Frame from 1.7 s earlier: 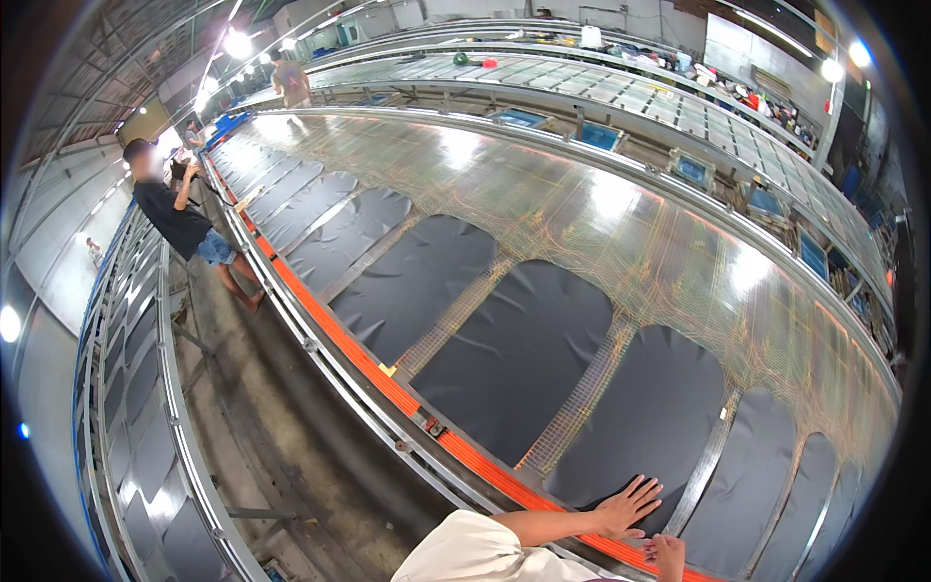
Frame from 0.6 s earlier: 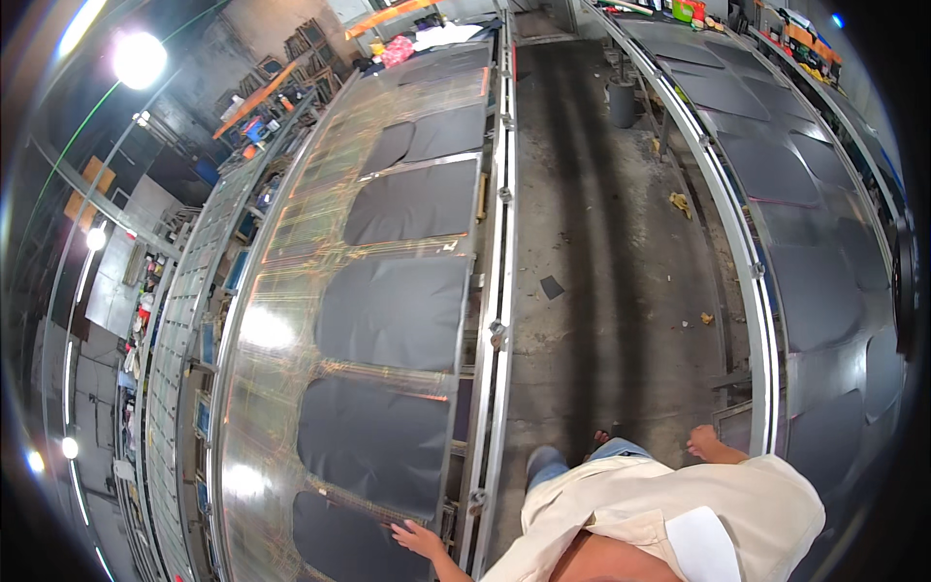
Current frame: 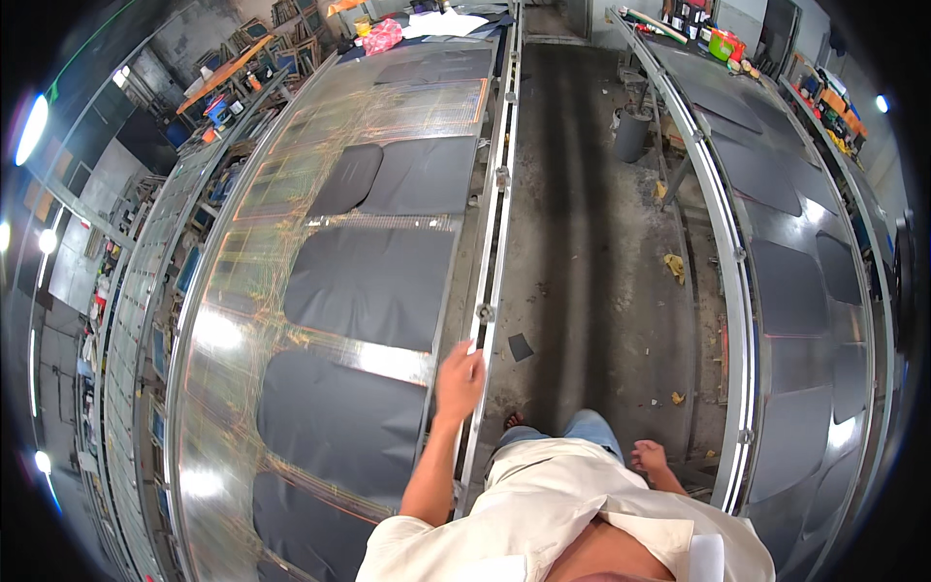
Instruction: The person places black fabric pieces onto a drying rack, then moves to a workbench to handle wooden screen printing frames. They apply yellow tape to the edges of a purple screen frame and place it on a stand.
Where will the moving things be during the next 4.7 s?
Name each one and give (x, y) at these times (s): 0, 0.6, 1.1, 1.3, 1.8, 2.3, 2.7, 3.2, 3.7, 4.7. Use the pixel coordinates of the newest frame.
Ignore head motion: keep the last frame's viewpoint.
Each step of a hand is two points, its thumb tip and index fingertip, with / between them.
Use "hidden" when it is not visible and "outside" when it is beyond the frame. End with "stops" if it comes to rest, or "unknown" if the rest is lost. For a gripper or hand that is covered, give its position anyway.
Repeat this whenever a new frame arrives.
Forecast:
large black fabric piece with logo: (422, 178) (422, 178) (422, 178) (422, 178) (422, 178) (422, 178) (421, 185) (410, 147) (416, 95) (439, 158)
left hand: (481, 360)/(481, 350) (544, 186)/(540, 182) (434, 187)/(419, 187) (436, 185)/(422, 186) (423, 202)/(420, 208) (380, 201)/(370, 206) (452, 227)/(458, 239) (416, 159)/(435, 165) (427, 103)/(424, 111) (468, 194)/(464, 206)
right hand: (636, 444)/(634, 444) (688, 298)/(689, 303) (590, 151)/(587, 154) (544, 112)/(540, 116) (477, 136)/(482, 143) (477, 150)/(490, 148) (464, 151)/(476, 156) (431, 132)/(443, 137) (429, 78)/(434, 88) (464, 141)/(462, 150)

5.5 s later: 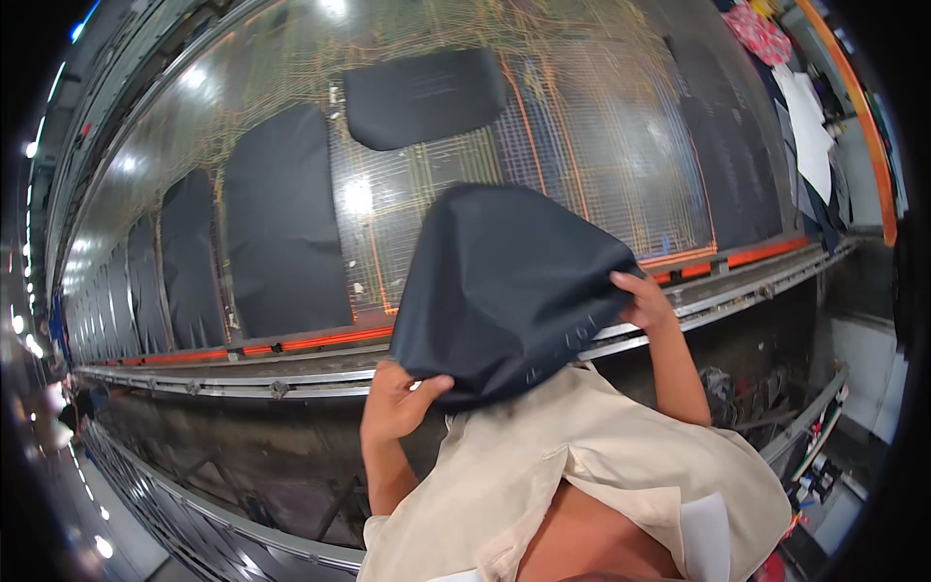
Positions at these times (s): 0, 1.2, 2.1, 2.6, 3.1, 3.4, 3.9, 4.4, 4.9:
large black fabric piece with logo: (502, 291) (442, 208) (440, 213) stops
small black fabric piece: (425, 97) (425, 97) (425, 97) (425, 97) (425, 97) (416, 93) (384, 89) (547, 115) (667, 161)
left hand: (443, 374)/(437, 364) (373, 246)/(363, 263) (377, 267)/(362, 274) (376, 267)/(358, 274) (416, 237)/(397, 218) (488, 249)/(481, 227) (439, 320)/(433, 309) (379, 324)/(374, 317) (350, 319)/(347, 313)
right hand: (617, 275)/(596, 255) (532, 251)/(540, 262) (531, 267)/(542, 275) (529, 269)/(543, 278) (531, 129)/(540, 125) (491, 72)/(511, 85) (431, 34)/(432, 44) outside (594, 253)/(588, 272)

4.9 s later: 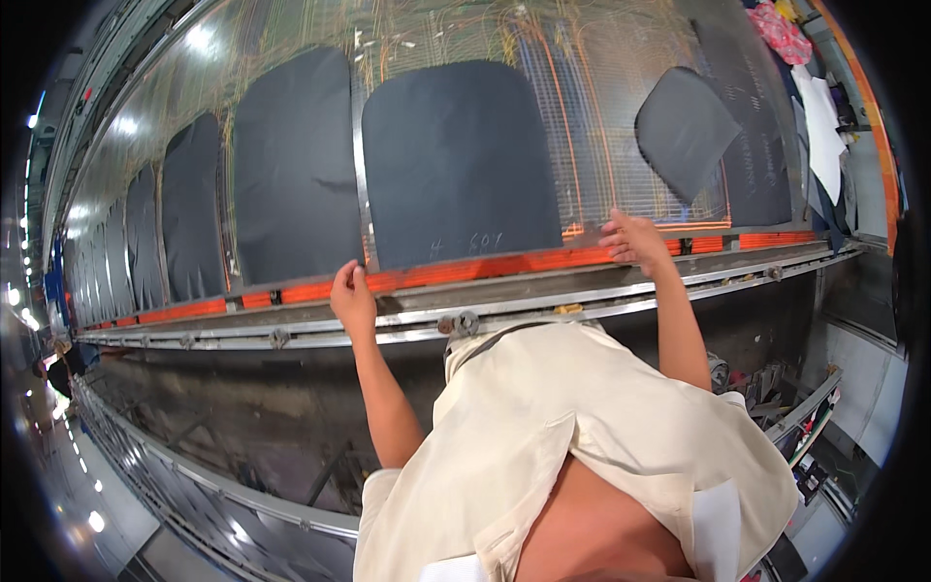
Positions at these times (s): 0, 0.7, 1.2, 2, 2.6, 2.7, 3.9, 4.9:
small black fabric piece: (687, 132) (687, 132) (687, 132) (687, 132) (683, 125) (685, 128) (690, 99) (453, 25)
left hand: (358, 267)/(354, 262) (389, 238)/(369, 236) (402, 251)/(389, 226) (394, 250)/(385, 252) (379, 259)/(370, 261) (378, 257)/(367, 258) (413, 218)/(413, 214) (385, 36)/(385, 40)
right hand: (614, 212)/(605, 233) (520, 260)/(505, 275) (491, 239)/(477, 249) (544, 190)/(553, 200) (675, 178)/(681, 184) (691, 181)/(697, 189) (687, 86)/(694, 90) outside/(519, 8)

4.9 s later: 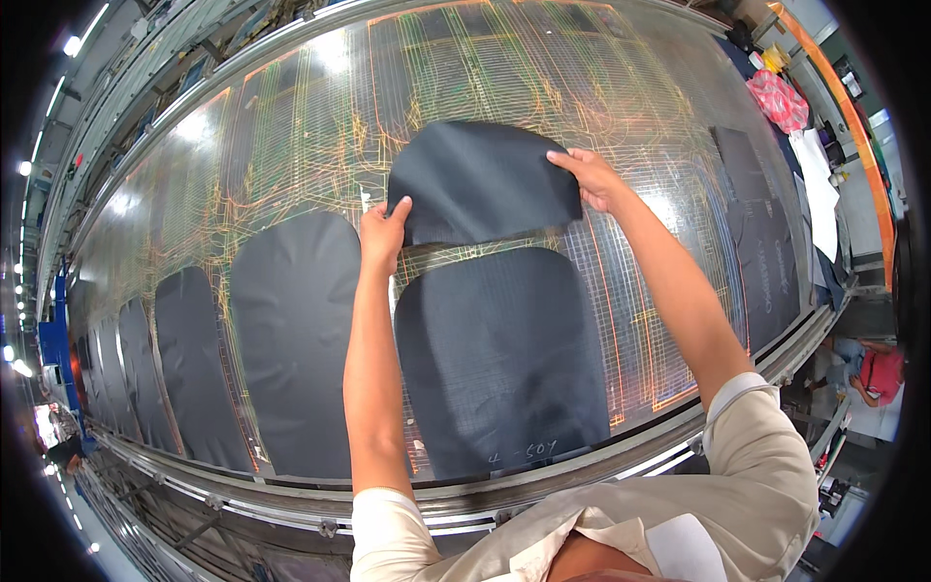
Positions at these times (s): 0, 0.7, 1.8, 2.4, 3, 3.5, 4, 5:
small black fabric piece: (483, 183) (485, 201) stops
left hand: (404, 195)/(403, 198) (410, 226)/(389, 235) (442, 221)/(415, 195) (520, 184)/(475, 155) (434, 179)/(404, 155) (512, 315)/(490, 274) (548, 383)/(534, 346) (758, 443)/(757, 437)
right hand: (554, 148)/(553, 155) (567, 206)/(574, 215) (566, 210)/(576, 218) (575, 204)/(577, 210) (497, 194)/(507, 155) (540, 365)/(547, 320) (719, 438)/(736, 423) (710, 455)/(706, 453)

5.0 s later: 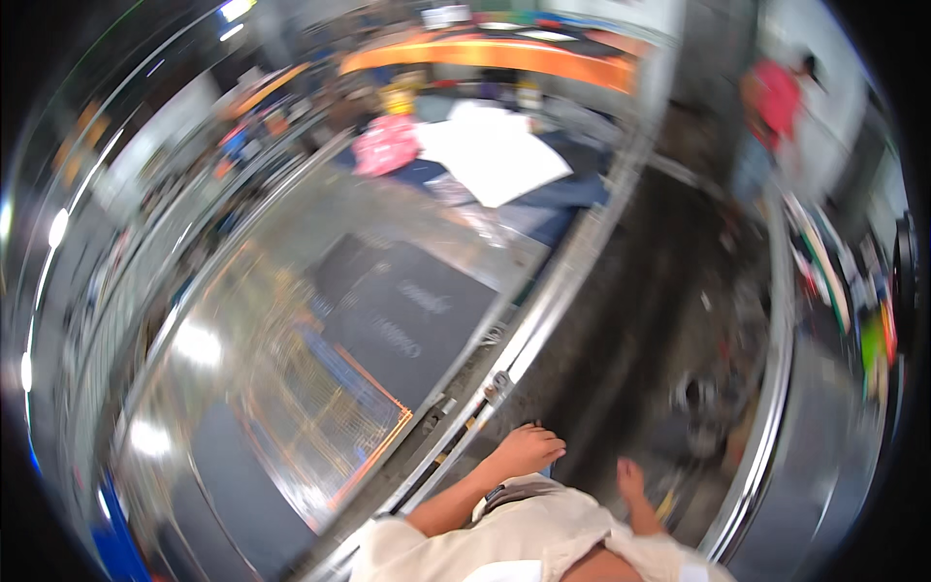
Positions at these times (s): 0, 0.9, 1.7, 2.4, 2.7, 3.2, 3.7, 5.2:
left hand: (562, 453)/(559, 448) (690, 282)/(679, 283) (695, 210)/(689, 211) (656, 229)/(653, 239) (665, 221)/(665, 229) (662, 207)/(664, 212) (645, 176)/(641, 181) (428, 111)/(429, 112)
right hand: (617, 466)/(617, 464) (670, 277)/(669, 280) (709, 312)/(708, 317) (725, 188)/(723, 190) (708, 184)/(707, 188) (678, 156)/(677, 158) (609, 110)/(608, 115) (471, 91)/(473, 93)

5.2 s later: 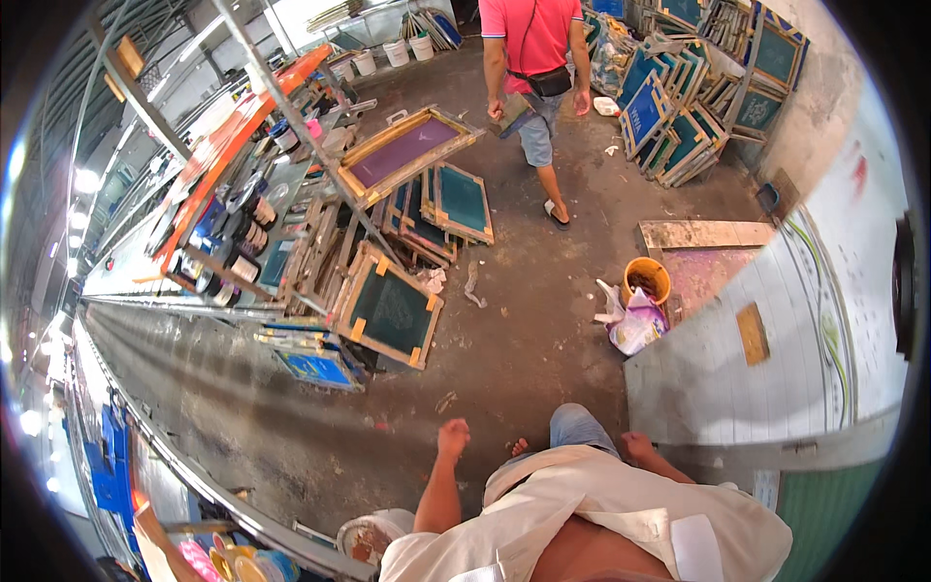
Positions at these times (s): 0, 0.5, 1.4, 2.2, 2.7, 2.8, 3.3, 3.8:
purple printing screen with wooden frame: (403, 153) (403, 153) (403, 153) (405, 155) (403, 147) (405, 147) (408, 150) (419, 142)
left hand: (465, 428)/(468, 428) (499, 328)/(501, 328) (481, 172)/(489, 175) (495, 172)/(504, 186) (485, 163)/(483, 168) (484, 162)/(483, 167) (482, 166)/(481, 169) (485, 151)/(488, 163)
right hand: (622, 436)/(619, 441) (628, 303)/(632, 306) (464, 105)/(463, 108) (417, 119)/(412, 126) (393, 127)/(394, 130) (393, 127)/(394, 130) (392, 129)/(393, 132) (400, 126)/(402, 132)

